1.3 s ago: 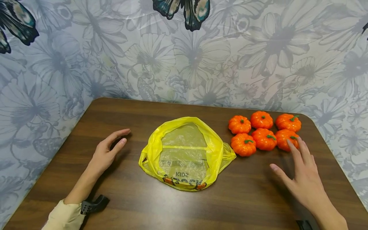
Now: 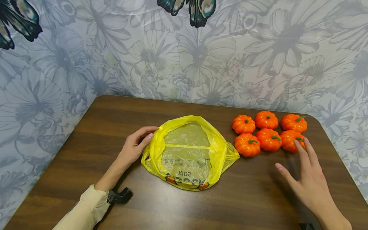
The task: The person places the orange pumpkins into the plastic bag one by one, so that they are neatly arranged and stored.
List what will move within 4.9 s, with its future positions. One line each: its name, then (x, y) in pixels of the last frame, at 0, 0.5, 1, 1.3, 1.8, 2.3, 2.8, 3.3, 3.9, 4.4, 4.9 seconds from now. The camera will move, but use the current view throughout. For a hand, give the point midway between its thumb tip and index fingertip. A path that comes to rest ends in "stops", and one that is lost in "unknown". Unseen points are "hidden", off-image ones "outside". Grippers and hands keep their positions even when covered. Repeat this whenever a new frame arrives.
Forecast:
small orange pumpkin: (292, 141) (292, 141) (292, 141) (292, 141) (292, 141) (293, 142) (294, 141) (294, 135) (273, 121) (241, 117) (216, 114)
left hand: (154, 133) (158, 136) (158, 138) stops
right hand: (288, 153) (287, 152) (291, 141) (293, 137) (292, 137) (294, 139) (299, 138) (299, 131) (275, 120) (243, 114) (215, 112)

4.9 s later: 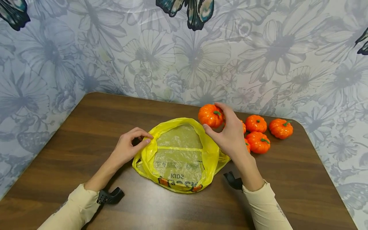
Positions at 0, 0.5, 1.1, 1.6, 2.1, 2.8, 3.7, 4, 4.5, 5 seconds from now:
small orange pumpkin: (211, 116) (194, 108) (174, 118) (166, 134) (165, 139) stops
right hand: (210, 114) (192, 106) (171, 117) (162, 134) (160, 138) (175, 136) (215, 128) (226, 127) (243, 132) (246, 134)

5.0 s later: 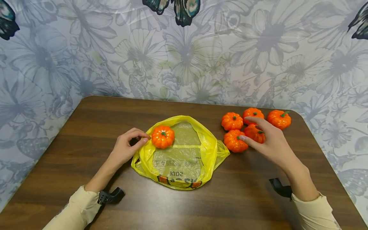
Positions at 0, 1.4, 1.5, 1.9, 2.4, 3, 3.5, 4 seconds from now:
small orange pumpkin: (236, 141) (236, 143) (236, 143) (237, 141) (234, 138) (209, 140) (187, 149) (172, 156)
right hand: (243, 130) (233, 144) (233, 144) (235, 142) (232, 137) (206, 140) (184, 151) (168, 158)

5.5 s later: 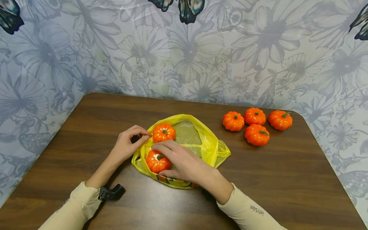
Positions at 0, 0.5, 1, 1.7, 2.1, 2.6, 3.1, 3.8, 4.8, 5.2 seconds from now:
small orange pumpkin: (257, 135) (257, 135) (257, 135) (257, 135) (257, 135) (257, 135) (257, 135) (257, 133) (250, 138) (250, 139)
right hand: (153, 163) (157, 155) (162, 149) (190, 141) (211, 138) (241, 131) (258, 131) (259, 135) (250, 140) (249, 140)

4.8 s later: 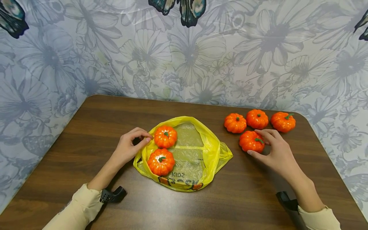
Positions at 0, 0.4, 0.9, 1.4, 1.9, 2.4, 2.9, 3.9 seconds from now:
small orange pumpkin: (252, 142) (252, 143) (250, 142) (249, 139) (240, 139) (225, 143) (212, 149) (189, 164)
right hand: (252, 143) (252, 143) (251, 141) (250, 140) (240, 139) (225, 144) (211, 150) (187, 166)

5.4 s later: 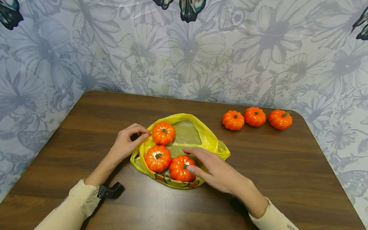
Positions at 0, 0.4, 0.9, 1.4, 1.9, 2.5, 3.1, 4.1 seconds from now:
right hand: (185, 160) (194, 148) (216, 131) (239, 119) (255, 114) (277, 112) (285, 114) (288, 115)

